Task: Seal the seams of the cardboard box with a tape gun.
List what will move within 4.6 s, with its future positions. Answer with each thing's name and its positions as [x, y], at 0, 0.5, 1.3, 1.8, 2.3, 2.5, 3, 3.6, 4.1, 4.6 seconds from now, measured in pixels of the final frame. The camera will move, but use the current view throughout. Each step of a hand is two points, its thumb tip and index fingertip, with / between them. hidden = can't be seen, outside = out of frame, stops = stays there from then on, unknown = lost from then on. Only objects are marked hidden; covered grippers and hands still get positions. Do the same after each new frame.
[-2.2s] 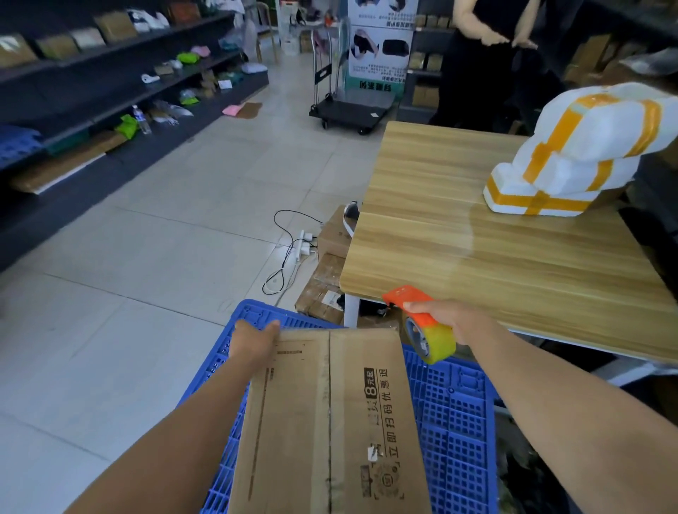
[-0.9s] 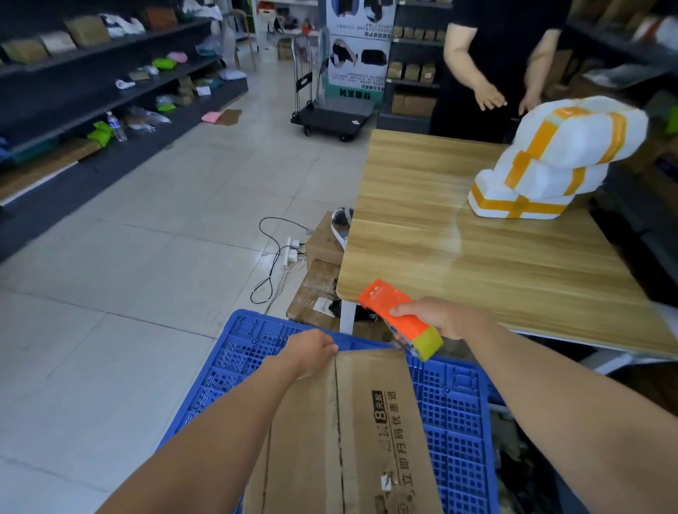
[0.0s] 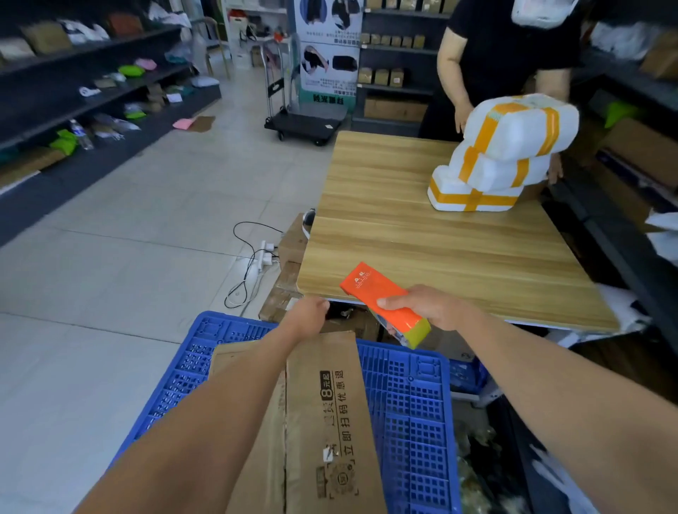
orange tape gun with tape roll: [386, 304] [365, 330] outside outside outside outside outside outside outside outside
left hand: [324, 302]/[330, 315] [314, 300]/[320, 310] [183, 503]/outside outside outside outside outside outside [178, 506]/outside outside/[332, 470]
right hand: [377, 307]/[379, 311] [373, 367]/[360, 343] outside outside outside/[486, 513] outside outside/[478, 511] outside/[466, 508] outside/[459, 496] outside/[471, 503]

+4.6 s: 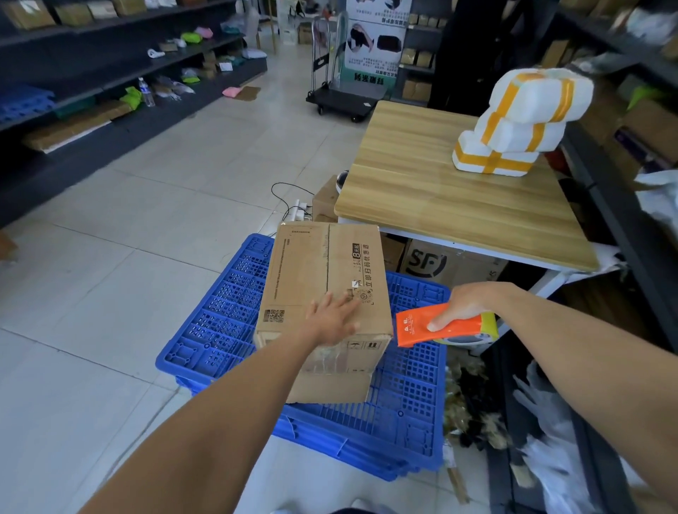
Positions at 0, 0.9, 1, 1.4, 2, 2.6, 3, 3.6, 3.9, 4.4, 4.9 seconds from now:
orange tape gun with tape roll: [447, 325] [464, 319] [483, 319] [461, 334] [417, 336] [416, 336] [420, 339] [410, 360] [407, 345] [395, 372] [395, 372]
left hand: [359, 323]/[358, 293] [360, 329]/[357, 297] [357, 330]/[354, 296] [356, 320]/[355, 296] [333, 305]/[307, 276] [315, 307]/[259, 302] [315, 309]/[263, 301] [306, 307]/[260, 305] [300, 310]/[274, 304] [310, 312]/[279, 301] [291, 326]/[266, 330]
right hand: [424, 327]/[449, 320] [461, 324]/[477, 325] [476, 325]/[493, 323] [447, 335]/[469, 315] [402, 338]/[424, 326] [398, 338]/[420, 325] [394, 341]/[415, 326] [394, 362]/[408, 359] [392, 351]/[398, 358] [384, 324]/[378, 340] [360, 326]/[377, 319]

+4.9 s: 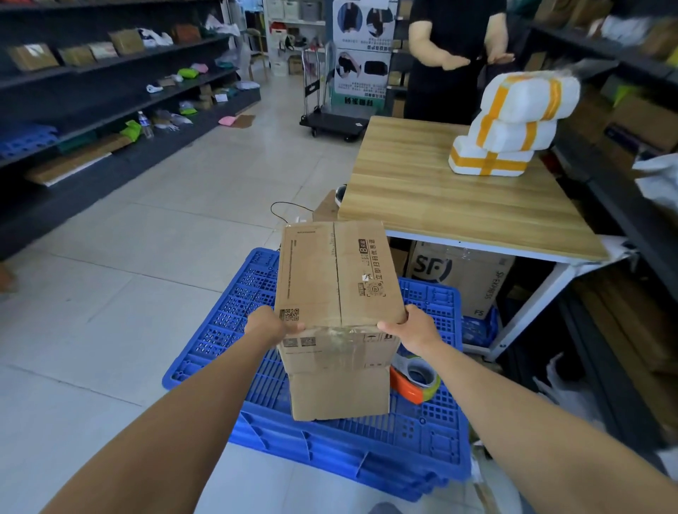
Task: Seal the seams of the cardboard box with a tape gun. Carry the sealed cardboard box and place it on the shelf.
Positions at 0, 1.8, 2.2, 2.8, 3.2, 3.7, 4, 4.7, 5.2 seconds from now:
brown SF Express cardboard box: [339, 316] [332, 304] [330, 304] [310, 287] [290, 275] [304, 274] [311, 273] [308, 268] [302, 287]
left hand: [305, 327]/[280, 333] [294, 312]/[281, 316] [287, 313]/[280, 314] [258, 286]/[257, 286] [265, 279]/[261, 282] unknown

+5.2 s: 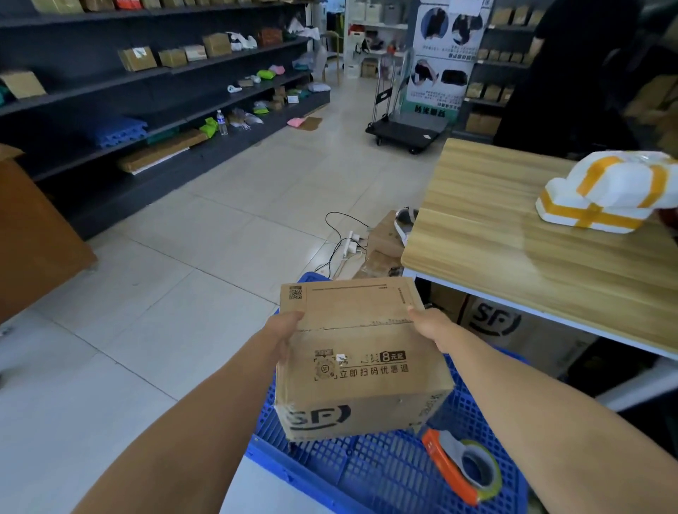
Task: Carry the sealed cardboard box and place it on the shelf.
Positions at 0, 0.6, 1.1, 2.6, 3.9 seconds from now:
brown SF Express cardboard box: [358, 356] [349, 310] [375, 309] hidden hidden
left hand: [304, 313]/[308, 317] [256, 224]/[261, 258] [296, 199]/[311, 219] outside unknown
right hand: [407, 303]/[416, 318] [450, 229]/[443, 271] [503, 231]/[492, 264] unknown

